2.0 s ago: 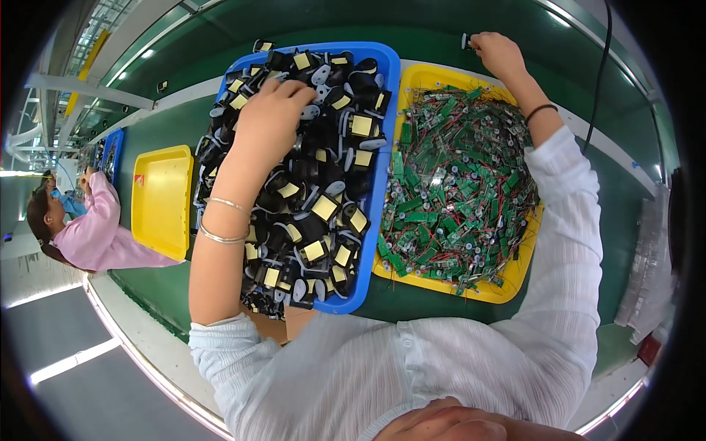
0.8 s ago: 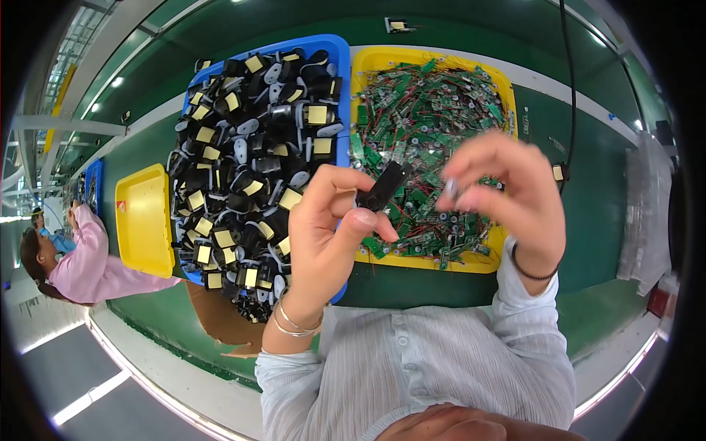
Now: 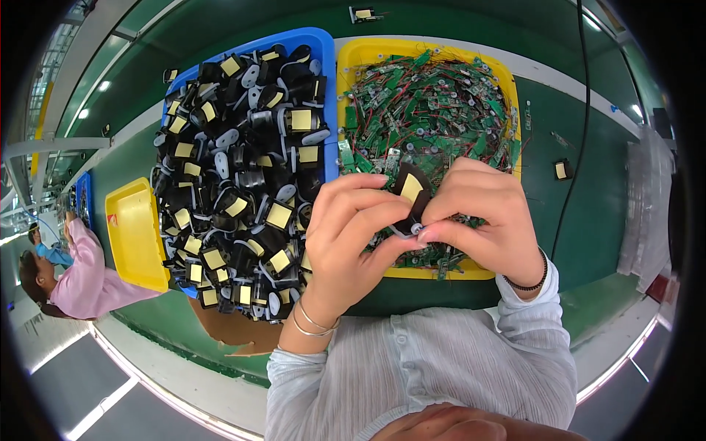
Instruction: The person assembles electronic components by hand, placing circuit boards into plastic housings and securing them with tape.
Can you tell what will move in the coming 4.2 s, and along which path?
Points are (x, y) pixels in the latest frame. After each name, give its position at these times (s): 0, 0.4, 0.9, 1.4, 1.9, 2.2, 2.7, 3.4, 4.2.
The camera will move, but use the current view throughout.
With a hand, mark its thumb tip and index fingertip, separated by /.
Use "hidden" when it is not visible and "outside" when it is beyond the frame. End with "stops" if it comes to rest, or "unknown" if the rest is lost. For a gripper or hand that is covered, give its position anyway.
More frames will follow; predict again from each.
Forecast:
black plastic housing with grey cap and yellow tape: (409, 198) (395, 202) (377, 202) (399, 220) (394, 224) (395, 226) (398, 242) (392, 242) (377, 257)
green circuit board with wires: (428, 226) (425, 229) (437, 209) (437, 225) (411, 230) (424, 225) (428, 221) (416, 232) (403, 243)
left hand: (419, 238)/(405, 209) (417, 238)/(401, 217) (411, 231)/(403, 213) (426, 246)/(410, 219) (388, 226)/(392, 206) (405, 227)/(395, 203) (392, 224)/(399, 174) (394, 227)/(396, 186) (402, 239)/(399, 190)
right hand: (427, 233)/(434, 223) (423, 234)/(436, 223) (414, 224)/(421, 205) (424, 236)/(432, 216) (415, 237)/(410, 232) (421, 240)/(419, 224) (441, 227)/(446, 215) (426, 239)/(432, 229) (411, 247)/(417, 235)

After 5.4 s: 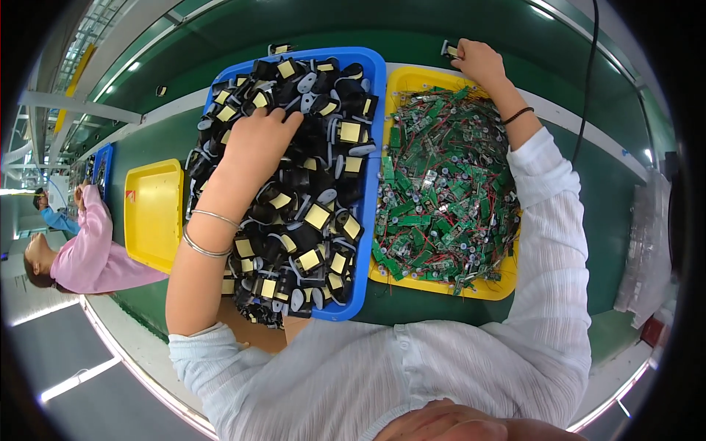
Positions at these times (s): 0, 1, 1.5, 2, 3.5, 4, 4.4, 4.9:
black plastic housing with grey cap and yellow tape: hidden (244, 215) (444, 198) (451, 196) (453, 228) (454, 209) (447, 220) (444, 233)
green circuit board with wires: hidden hidden (505, 159) (477, 208) (487, 243) (456, 236) (447, 249) (473, 238)
left hand: (265, 140)/(292, 115) (250, 210)/(249, 204) (448, 224)/(439, 198) (453, 228)/(446, 198) (458, 260)/(458, 243) (439, 232)/(446, 211) (430, 239)/(428, 218) (436, 236)/(440, 200)
right hand: (456, 59)/(465, 55) (518, 172)/(528, 176) (503, 170)/(516, 172) (481, 209)/(480, 195) (465, 249)/(479, 237) (455, 243)/(463, 227) (449, 258)/(455, 238) (480, 238)/(481, 227)

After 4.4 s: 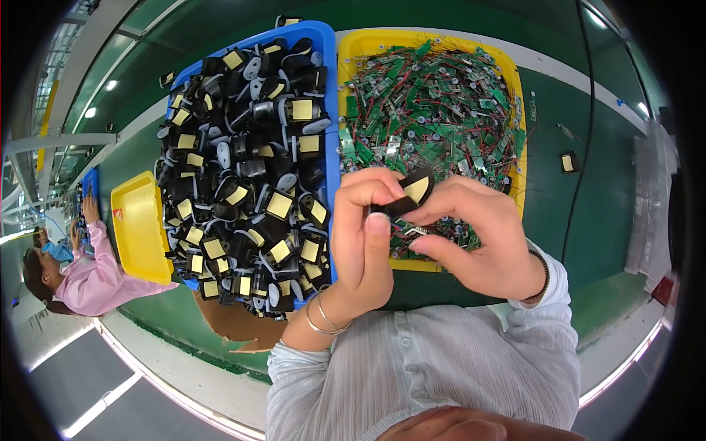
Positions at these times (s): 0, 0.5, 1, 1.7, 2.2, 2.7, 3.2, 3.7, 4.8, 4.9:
black plastic housing with grey cap and yellow tape: (408, 195) (406, 212) (407, 216) (394, 212) (387, 197) (398, 198) (405, 201) (393, 102) (371, 7) (371, 7)
green circuit board with wires: (413, 229) (444, 212) (429, 218) (414, 214) (409, 208) (411, 224) (418, 225) hidden hidden hidden
black plastic housing with grey cap and yellow tape: hidden hidden hidden hidden hidden hidden hidden hidden (190, 230) (215, 265)
left hand: (384, 221)/(385, 195) (394, 216)/(398, 171) (400, 216)/(407, 176) (388, 209)/(390, 175) (393, 204)/(399, 159) (405, 217)/(405, 167) (420, 227)/(423, 181) (367, 231)/(330, 152) (195, 232)/(194, 223) (203, 271)/(220, 252)
right hand: (419, 238)/(420, 215) (452, 212)/(452, 198) (438, 225)/(440, 211) (418, 220)/(423, 214) (413, 221)/(422, 216) (412, 237)/(425, 225) (421, 236)/(435, 222) (452, 128)/(460, 117) (498, 91)/(493, 81) (489, 89)/(483, 78)

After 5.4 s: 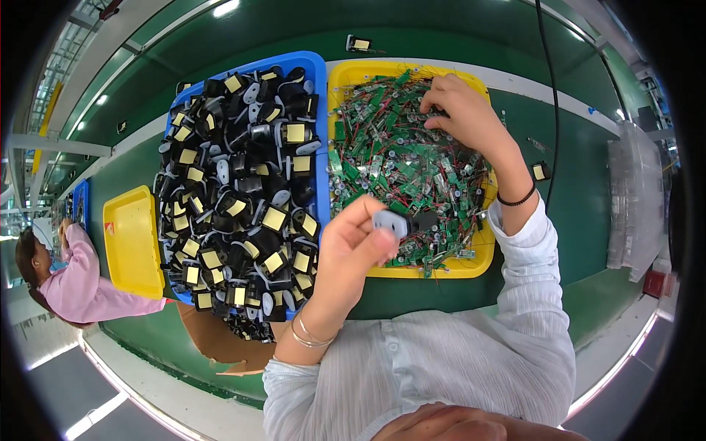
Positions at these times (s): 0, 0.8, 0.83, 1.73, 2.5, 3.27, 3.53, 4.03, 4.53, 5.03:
black plastic housing with grey cap and yellow tape: (399, 224) (377, 177) (378, 178) (389, 184) (394, 195) (391, 191) (385, 199) (386, 194) (369, 213) (377, 217)
green circuit board with wires: hidden (421, 185) (421, 186) (427, 202) (438, 210) (408, 217) (403, 228) (408, 216) (404, 230) (404, 224)
left hand: (388, 231)/(388, 228) (386, 200)/(377, 175) (385, 202)/(376, 177) (400, 219)/(386, 201) (394, 225)/(397, 213) (379, 219)/(381, 197) (368, 223)/(375, 205) (400, 228)/(373, 197) (391, 228)/(364, 196) (393, 230)/(377, 188)
right hand: (431, 119)/(428, 104) (424, 189)/(408, 163) (423, 190)/(407, 167) (408, 218)/(413, 201) (411, 224)/(423, 210) (403, 224)/(403, 209) (396, 239)/(396, 220) (408, 218)/(396, 212) (420, 236)/(407, 217) (418, 217)/(420, 206)

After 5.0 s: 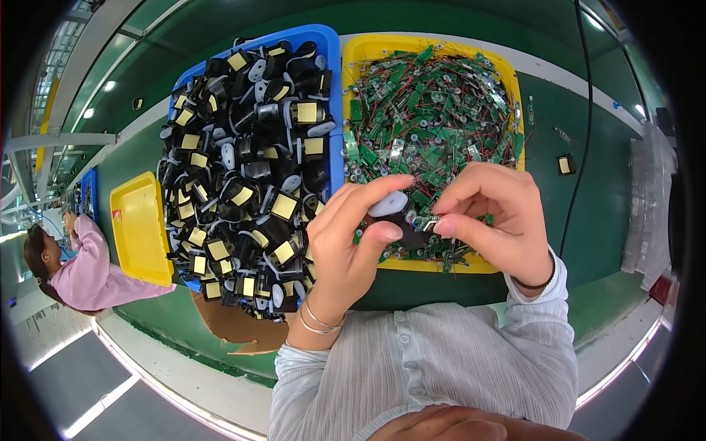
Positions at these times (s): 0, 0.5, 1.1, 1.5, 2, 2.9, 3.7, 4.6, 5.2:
black plastic housing with grey cap and yellow tape: (399, 217) (401, 210) (392, 208) (393, 204) (390, 220) (418, 15) (397, 16) stops
green circuit board with wires: (428, 224) (428, 209) (422, 215) (412, 222) (410, 236) hidden hidden hidden hidden
black plastic housing with grey cap and yellow tape: hidden hidden hidden hidden hidden hidden hidden (435, 177) (416, 174)
green circuit board with wires: hidden hidden hidden hidden hidden hidden hidden (468, 188) (446, 197)
left hand: (414, 229)/(399, 180) (419, 228)/(396, 168) (414, 222)/(391, 167) (429, 229)/(397, 157) (410, 241)/(410, 193) (282, 163)/(278, 142) (285, 128)/(275, 112) (433, 204)/(429, 181) (427, 212)/(408, 185)
right hand: (444, 217)/(446, 205) (440, 211)/(441, 203) (431, 217)/(436, 208) (423, 227)/(428, 220) (419, 243)/(426, 229) (432, 28)/(432, 21) (478, 134)/(465, 122) (480, 197)/(472, 184) (438, 205)/(438, 186)

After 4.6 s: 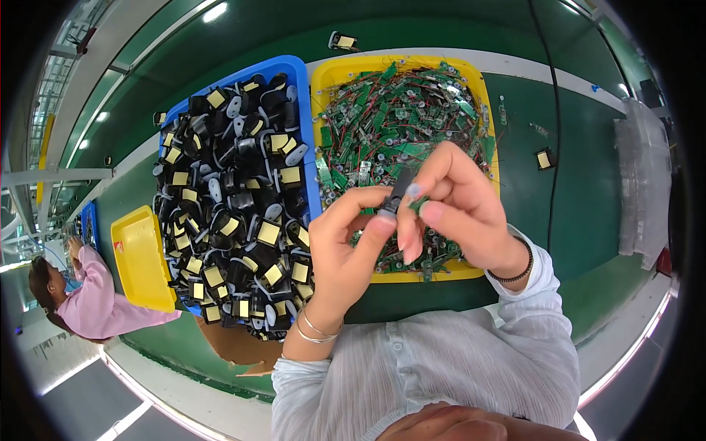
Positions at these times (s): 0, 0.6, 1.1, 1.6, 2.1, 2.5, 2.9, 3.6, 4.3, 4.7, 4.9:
black plastic housing with grey cap and yellow tape: (396, 195) (378, 194) (391, 198) (392, 201) (394, 204) (399, 220) (402, 219) (385, 223) (356, 215) (373, 229) (373, 232)
green circuit board with wires: (419, 204) (405, 213) (407, 222) (408, 240) (409, 232) (405, 234) (403, 236) (397, 239) (392, 233) (405, 226) (400, 233)
left hand: (395, 221)/(391, 200) (391, 228)/(371, 206) (398, 235)/(385, 210) (398, 237)/(387, 213) (403, 241)/(394, 219) (395, 243)/(396, 229) (401, 251)/(402, 235) (366, 243)/(369, 218) (376, 234)/(342, 215) (370, 239)/(352, 197) (372, 238)/(360, 200)
right hand: (432, 211)/(423, 200) (399, 221)/(397, 204) (404, 224)/(416, 202) (408, 241)/(436, 206) (407, 229)/(430, 198) (411, 252)/(387, 196) (419, 253)/(397, 222) (389, 250)/(371, 204) (401, 241)/(398, 203) (408, 234)/(419, 219) (406, 237)/(412, 220)

